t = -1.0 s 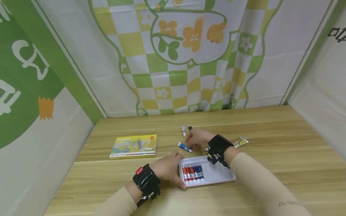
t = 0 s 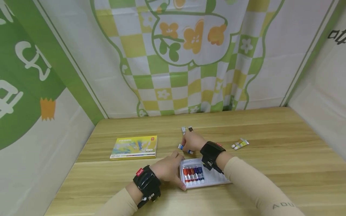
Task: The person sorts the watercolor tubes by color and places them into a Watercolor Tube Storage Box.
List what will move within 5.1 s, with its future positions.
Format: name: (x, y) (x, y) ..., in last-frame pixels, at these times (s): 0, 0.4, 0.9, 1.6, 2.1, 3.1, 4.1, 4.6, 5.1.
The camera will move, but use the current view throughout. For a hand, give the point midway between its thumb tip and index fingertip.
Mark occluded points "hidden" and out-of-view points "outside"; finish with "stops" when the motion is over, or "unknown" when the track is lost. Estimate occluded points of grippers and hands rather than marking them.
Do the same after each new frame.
light blue paint tube: (185, 149) (190, 145) (197, 153) (205, 173) stops
right hand: (179, 148) (181, 143) (189, 148) (196, 161) (197, 165) (199, 172) (203, 156) (196, 133) (185, 128)

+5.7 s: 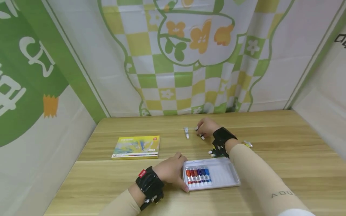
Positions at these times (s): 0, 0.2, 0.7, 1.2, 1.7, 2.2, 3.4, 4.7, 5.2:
black paint tube: (200, 133) (204, 136) (210, 152) (213, 172) stops
right hand: (192, 130) (195, 133) (201, 146) (204, 164) (203, 167) (205, 172) (206, 172) (181, 131) (182, 133)

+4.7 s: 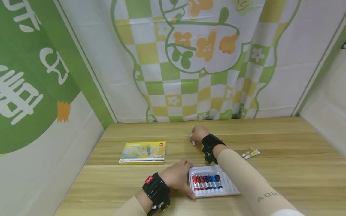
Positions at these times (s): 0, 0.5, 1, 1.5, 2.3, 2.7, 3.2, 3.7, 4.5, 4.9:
white paint tube: (192, 139) (194, 141) (212, 153) (222, 172) (224, 179) stops
right hand: (187, 136) (188, 138) (203, 148) (213, 165) (216, 176) (217, 178) (217, 178) (216, 177) (222, 168) (244, 148)

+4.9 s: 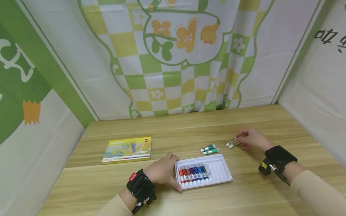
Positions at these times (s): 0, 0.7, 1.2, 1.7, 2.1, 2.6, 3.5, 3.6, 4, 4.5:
yellow paint tube: (235, 144) (237, 144) (238, 145) (226, 149) (214, 169) (212, 170) stops
right hand: (228, 139) (229, 140) (229, 139) (217, 140) (204, 157) (203, 161) (205, 170) stops

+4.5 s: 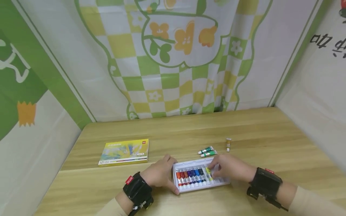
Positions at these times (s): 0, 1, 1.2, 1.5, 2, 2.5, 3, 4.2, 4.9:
ochre paint tube: (229, 144) (228, 146) (227, 146) (227, 146) (223, 150) (214, 170) (213, 172) stops
right hand: (205, 172) (222, 140) (220, 140) (218, 141) (215, 143) (205, 161) (204, 164) (206, 173) (207, 152)

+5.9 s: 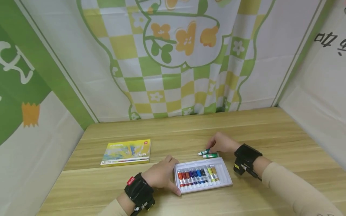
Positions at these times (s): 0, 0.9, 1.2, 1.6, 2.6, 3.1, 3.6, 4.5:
dark green paint tube: (205, 152) (210, 144) (214, 155) (220, 172) stops
right hand: (203, 150) (206, 136) (207, 144) (209, 162) (212, 172) (212, 173) (212, 173) (208, 153)

